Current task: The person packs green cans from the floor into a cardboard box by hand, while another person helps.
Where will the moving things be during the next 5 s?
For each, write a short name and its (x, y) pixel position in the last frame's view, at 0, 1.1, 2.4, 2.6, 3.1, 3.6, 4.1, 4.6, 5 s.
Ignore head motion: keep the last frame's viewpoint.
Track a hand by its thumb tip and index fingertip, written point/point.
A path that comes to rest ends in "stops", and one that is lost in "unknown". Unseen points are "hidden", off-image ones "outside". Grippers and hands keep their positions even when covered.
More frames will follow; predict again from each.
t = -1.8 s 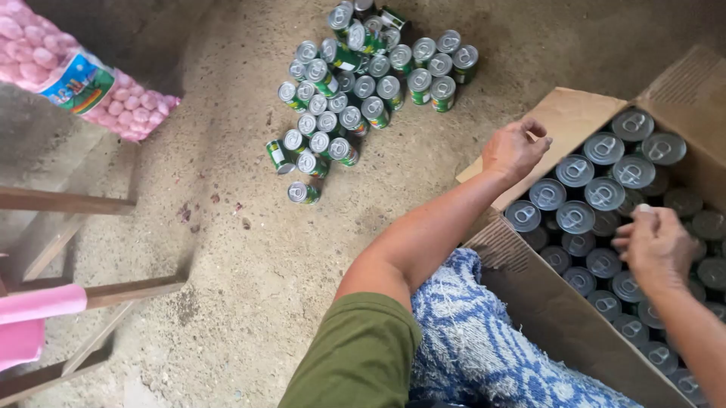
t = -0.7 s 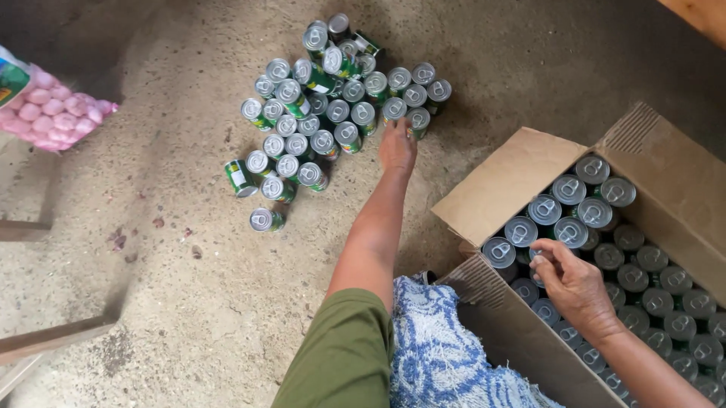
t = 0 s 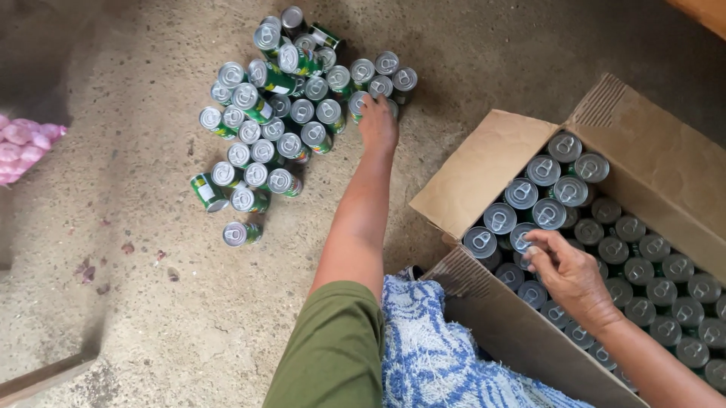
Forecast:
green pull-tab can: (389, 111) (419, 136) (686, 281) (672, 283) (630, 282) (585, 271) (536, 268) (501, 262) (493, 258)
left hand: (388, 119)/(381, 99) (427, 143)/(407, 122) (706, 282)/(659, 255) (687, 281)/(650, 252) (644, 280)/(623, 265) (569, 249)/(562, 253) (530, 250)/(523, 244) (497, 246)/(498, 236) (489, 242)/(490, 233)
right hand: (531, 251)/(528, 238) (550, 232)/(547, 215) (662, 319)/(700, 263) (654, 323)/(692, 263) (621, 315)/(653, 263) (575, 290)/(609, 253) (526, 283)/(550, 249) (521, 266)/(509, 259) (508, 278)/(491, 268)

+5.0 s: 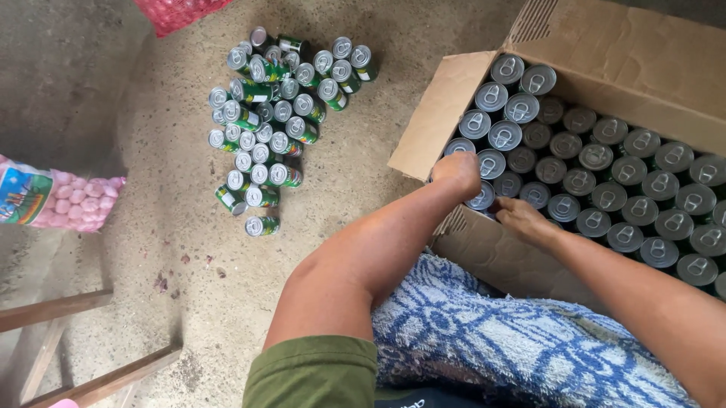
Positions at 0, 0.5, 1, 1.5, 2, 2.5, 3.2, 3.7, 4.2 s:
green pull-tab can: (481, 198) (478, 196) (479, 199) (476, 198) (478, 201) (480, 202) (480, 201) (497, 207) (485, 203)
left hand: (468, 183)/(469, 174) (467, 173)/(469, 165) (468, 175)/(470, 167) (475, 169)/(475, 168) (469, 175)/(472, 169) (473, 174)/(475, 170) (471, 179)/(476, 173) (481, 170)/(485, 167) (472, 179)/(478, 173)
right hand: (500, 214)/(485, 210) (492, 213)/(487, 207) (489, 201)/(488, 212) (481, 203)/(483, 218) (512, 180)/(508, 185) (497, 191)/(497, 206) (495, 196)/(499, 202) (517, 201)/(524, 206) (499, 197)/(505, 203)

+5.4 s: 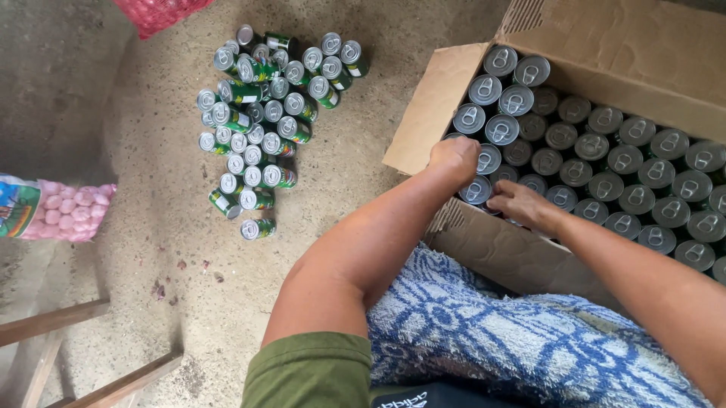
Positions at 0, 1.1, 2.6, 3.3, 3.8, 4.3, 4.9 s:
green pull-tab can: (475, 192) (476, 190) hidden (464, 217) stops
green pull-tab can: (278, 177) (278, 177) (278, 177) (278, 177) (278, 177) (284, 188) (310, 181)
left hand: (465, 165)/(470, 163) (481, 158)/(480, 163) (541, 161)/(529, 145) (377, 138)/(379, 134) (286, 206)/(265, 203) (286, 194)/(259, 199) (298, 186)/(271, 186)
right hand: (489, 202)/(492, 204) (494, 189)/(495, 198) (530, 169)/(536, 159) (566, 122)/(569, 124) (573, 165)/(572, 161) (573, 194)/(573, 183) (520, 212)/(521, 197)

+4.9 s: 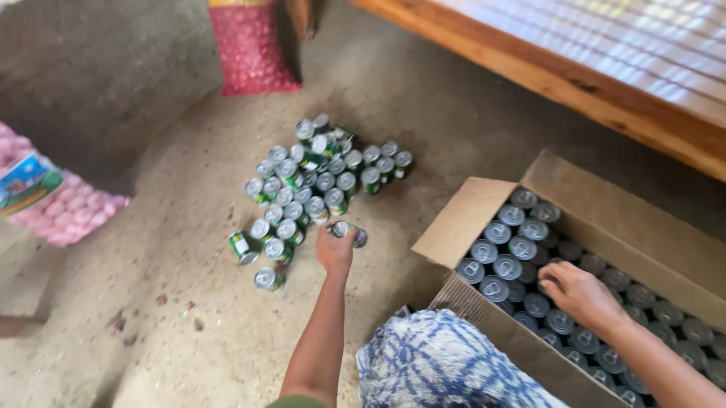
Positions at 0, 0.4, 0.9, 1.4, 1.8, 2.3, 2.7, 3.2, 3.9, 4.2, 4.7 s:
green pull-tab can: (348, 233) (516, 210) (637, 196) (631, 199) (612, 209) (614, 215) (619, 213) (588, 229) (555, 229) stops
left hand: (352, 228)/(325, 222) (536, 209)/(518, 183) (695, 149)/(637, 160) (657, 180)/(631, 197) (644, 189)/(614, 199) (663, 190)/(625, 208) (652, 187)/(623, 203) (590, 211)/(584, 207) (550, 213)/(548, 222) (553, 211)/(551, 217) (553, 212)/(553, 218)
right hand: (543, 283)/(542, 275) (556, 248)/(567, 204) (621, 211)/(650, 181) (621, 220)/(633, 183) (676, 196)/(660, 194) (668, 197)/(666, 196) (670, 202)/(667, 202) (620, 220)/(620, 222) (580, 223)/(578, 226) stops

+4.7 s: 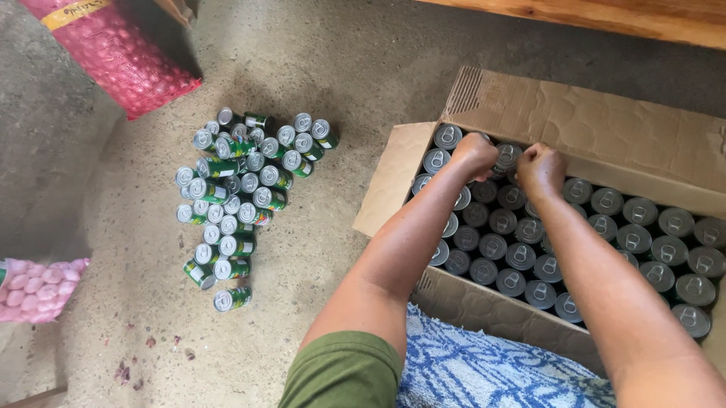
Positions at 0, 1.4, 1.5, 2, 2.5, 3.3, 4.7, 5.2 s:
green pull-tab can: (506, 159) (505, 155) (507, 156) (510, 170) (512, 176) (513, 163) (505, 157) (505, 157)
left hand: (489, 152)/(493, 157) (467, 124)/(477, 115) (473, 129)/(481, 118) (513, 149)/(508, 138) (524, 171)/(524, 161) (522, 156)/(512, 152) (493, 151)/(493, 157) (492, 151)/(491, 149)
right hand: (526, 150)/(524, 157) (520, 153)/(518, 158) (521, 153)/(520, 158) (520, 152)/(518, 148) (524, 152)/(511, 149) (538, 150)/(538, 156) (517, 156)/(514, 160) (515, 155)/(514, 157)

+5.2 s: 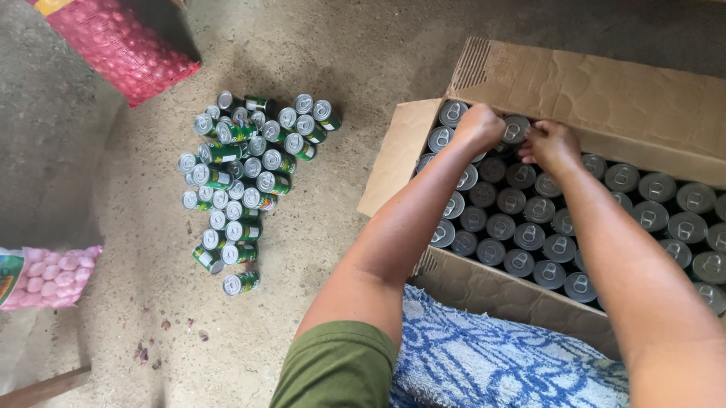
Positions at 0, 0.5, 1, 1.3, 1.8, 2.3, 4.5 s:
green pull-tab can: (514, 131) (512, 135) (514, 130) (513, 133) (511, 133) (513, 132) (545, 90)
green pull-tab can: (239, 283) (239, 283) (239, 283) (239, 283) (239, 283) (239, 283) (242, 254)
left hand: (500, 125)/(498, 123) (483, 110)/(488, 101) (486, 109)/(489, 101) (496, 132)/(505, 121) (500, 134)/(503, 125) (504, 135)/(506, 119) (269, 248)/(245, 241)
right hand: (525, 129)/(524, 131) (530, 128)/(527, 133) (533, 125)/(529, 128) (530, 127)/(525, 129) (525, 135)/(520, 138) (523, 135)/(520, 136) (632, 126)/(626, 123)

